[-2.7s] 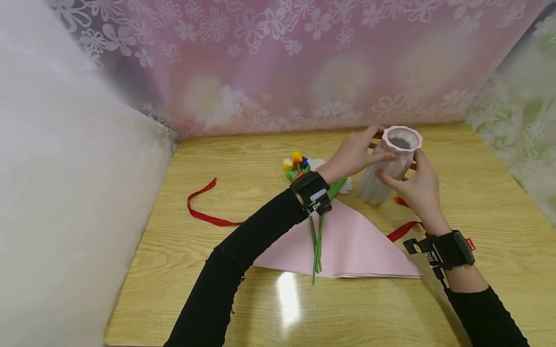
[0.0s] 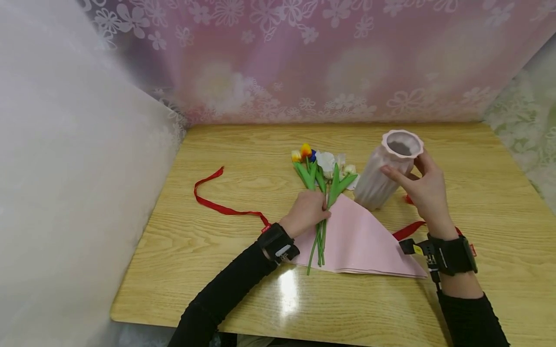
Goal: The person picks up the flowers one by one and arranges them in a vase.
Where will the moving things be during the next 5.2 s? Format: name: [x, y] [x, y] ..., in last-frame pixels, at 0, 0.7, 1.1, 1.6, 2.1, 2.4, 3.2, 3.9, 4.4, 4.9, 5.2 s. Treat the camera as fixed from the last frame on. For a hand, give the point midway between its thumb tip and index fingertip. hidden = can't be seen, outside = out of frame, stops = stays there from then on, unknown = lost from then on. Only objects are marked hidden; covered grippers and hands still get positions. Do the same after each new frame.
white tulip: [332, 199] [328, 197] [325, 189] [322, 158] [328, 131] [331, 105] [413, 39] [409, 93] [413, 107] [422, 113] [421, 115]
left hand: [330, 214] [327, 206] [324, 198] [325, 176] [331, 148] [337, 122] [412, 66] [408, 111] [408, 127] [407, 134] [408, 135]

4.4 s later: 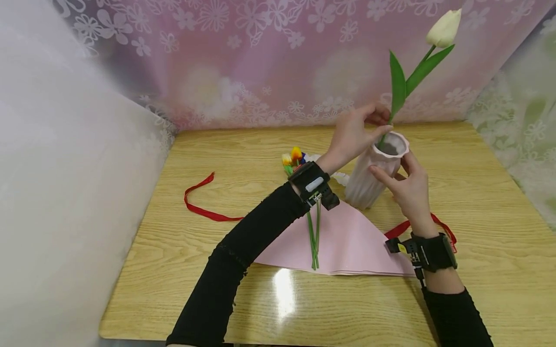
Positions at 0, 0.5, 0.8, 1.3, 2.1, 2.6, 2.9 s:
white tulip: [398, 104] [407, 110] [407, 112] [407, 122] [405, 135] [400, 140] [400, 140]

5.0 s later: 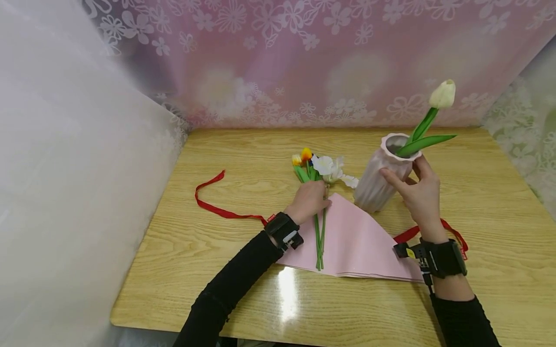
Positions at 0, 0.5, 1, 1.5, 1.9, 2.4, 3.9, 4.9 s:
white iris flower: [329, 175] [326, 176] [326, 175] [325, 166] [326, 151] [334, 124] [398, 28] [397, 86]
left hand: [330, 203] [326, 201] [328, 197] [327, 187] [329, 175] [337, 151] [401, 70] [399, 113]

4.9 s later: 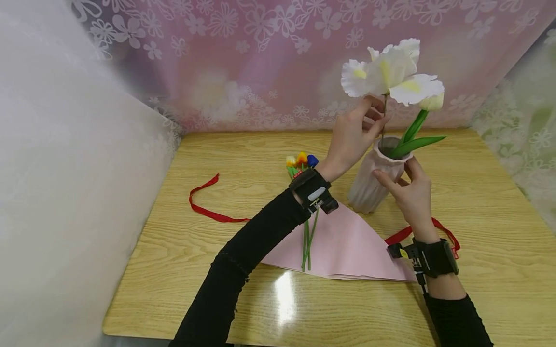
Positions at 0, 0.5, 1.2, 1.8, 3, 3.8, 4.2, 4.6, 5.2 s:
white iris flower: [387, 89] [393, 110] [397, 126] [395, 137] stops
orange-yellow tulip: [303, 169] [303, 169] [303, 169] [303, 169] [303, 169] [303, 169] [304, 195] [304, 195] [303, 187]
left hand: [389, 115] [389, 129] [385, 132] [374, 136] [322, 138] [312, 197] [308, 208] [308, 207] [308, 193]

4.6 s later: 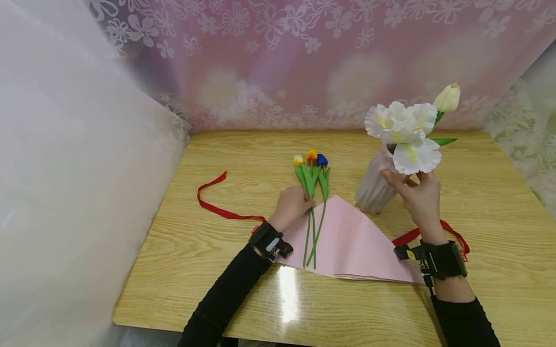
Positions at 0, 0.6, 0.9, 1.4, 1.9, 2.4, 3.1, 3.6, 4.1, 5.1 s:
orange-yellow tulip: [311, 194] [311, 186] [314, 176] [331, 159] [352, 120] [362, 76] [375, 97] [379, 119] [387, 129] [392, 141]
left hand: [315, 206] [315, 193] [320, 187] [338, 174] [360, 137] [375, 94] [388, 111] [389, 132] [382, 129] [358, 124]

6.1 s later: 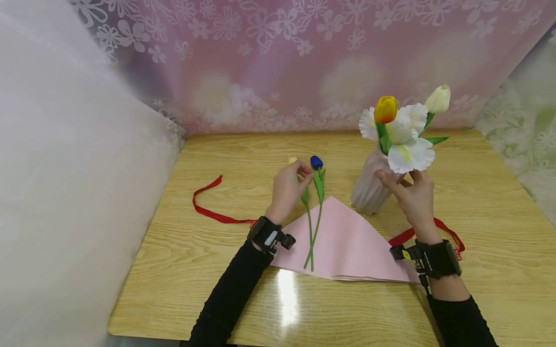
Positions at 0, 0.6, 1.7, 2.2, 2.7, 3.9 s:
cream and yellow tulip: [306, 197] [305, 194] [303, 183] [310, 165] [321, 151] [353, 95]
left hand: [315, 175] [310, 202] [308, 187] [316, 168] [329, 161] [371, 107]

